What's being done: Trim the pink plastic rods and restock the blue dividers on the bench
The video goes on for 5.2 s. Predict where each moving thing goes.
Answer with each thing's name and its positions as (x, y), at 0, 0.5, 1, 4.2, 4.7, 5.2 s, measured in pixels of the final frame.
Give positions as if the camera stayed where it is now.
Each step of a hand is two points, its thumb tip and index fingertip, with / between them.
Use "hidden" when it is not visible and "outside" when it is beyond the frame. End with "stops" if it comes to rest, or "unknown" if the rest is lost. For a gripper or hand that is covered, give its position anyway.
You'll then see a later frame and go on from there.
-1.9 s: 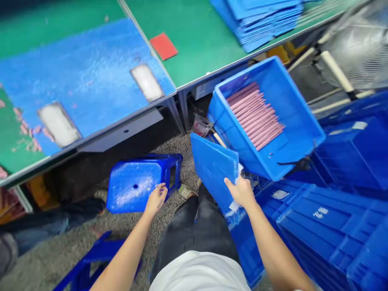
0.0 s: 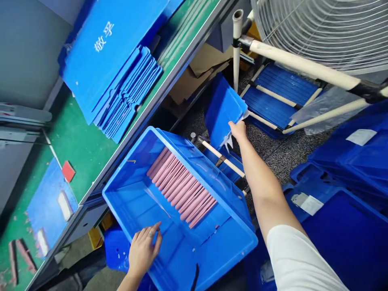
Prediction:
blue divider with torn white label: (224, 112) (214, 85) (190, 80) hidden hidden hidden
thin bundle of creased blue dividers and cardboard: hidden hidden hidden (198, 181) (194, 188) (190, 195)
left hand: (158, 232)/(161, 224) (158, 232)/(161, 224) (157, 234)/(156, 219) (188, 180)/(186, 172) unknown
right hand: (229, 122)/(230, 121) (212, 93)/(212, 96) (169, 111)/(176, 112) (210, 195)/(209, 195) unknown

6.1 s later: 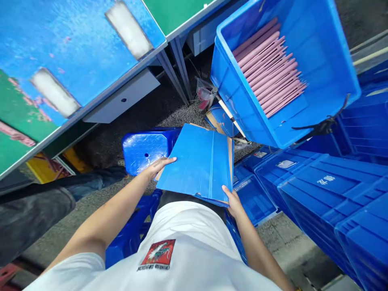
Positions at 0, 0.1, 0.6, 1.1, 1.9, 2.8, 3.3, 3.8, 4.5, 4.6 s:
thin bundle of creased blue dividers and cardboard: (199, 163) (197, 165) (184, 174) (206, 122) outside (144, 0) outside outside outside outside
left hand: (177, 160)/(176, 164) (171, 168)/(172, 168) (144, 215)/(146, 184) (149, 159)/(156, 135) outside/(125, 24) (112, 14)/(120, 36) (113, 14)/(121, 40) (108, 6)/(112, 31) outside outside
right hand: (222, 187)/(221, 186) (223, 190)/(222, 188) (238, 204)/(233, 188) (305, 160)/(270, 147) outside outside outside outside outside outside

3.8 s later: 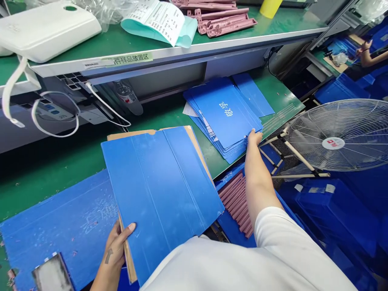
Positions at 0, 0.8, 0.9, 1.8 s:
thin bundle of creased blue dividers and cardboard: (161, 194) (217, 131) (227, 117) (218, 122)
stack of blue dividers with white characters: (223, 115) (258, 120) stops
left hand: (138, 224)/(132, 215) (190, 151)/(188, 147) (202, 133)/(199, 132) (200, 145)/(198, 141)
right hand: (250, 127)/(250, 130) (283, 150)/(259, 148) (285, 153)/(265, 150) (212, 256)/(212, 257)

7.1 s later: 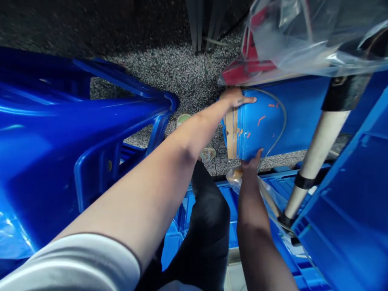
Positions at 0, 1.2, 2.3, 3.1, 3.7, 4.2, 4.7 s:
thick bundle of blue dividers and cardboard: (276, 120) outside hidden hidden hidden hidden hidden
left hand: (254, 102)/(241, 94) outside unknown
right hand: (261, 150)/(253, 146) (188, 274)/(180, 268) unknown

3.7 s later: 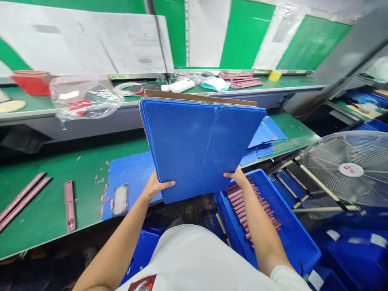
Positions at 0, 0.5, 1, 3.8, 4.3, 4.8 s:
thick bundle of blue dividers and cardboard: (199, 145) (244, 156) hidden (249, 120) stops
stack of blue dividers with white characters: (262, 139) (262, 139) (262, 139) (250, 147) stops
left hand: (178, 182)/(172, 168) (228, 161)/(224, 158) unknown
right hand: (224, 175)/(227, 164) (299, 215)/(300, 212) outside outside outside (225, 256)/(222, 259)

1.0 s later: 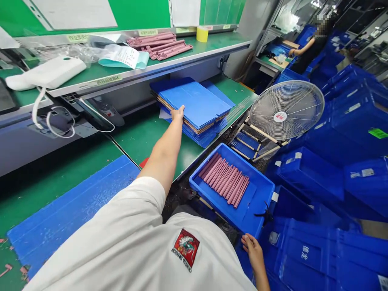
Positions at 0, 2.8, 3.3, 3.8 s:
stack of blue dividers with white characters: (205, 133) (201, 125) stops
right hand: (245, 236)/(245, 236) (213, 262)/(216, 269) (209, 264)/(210, 270) (214, 230)/(213, 232)

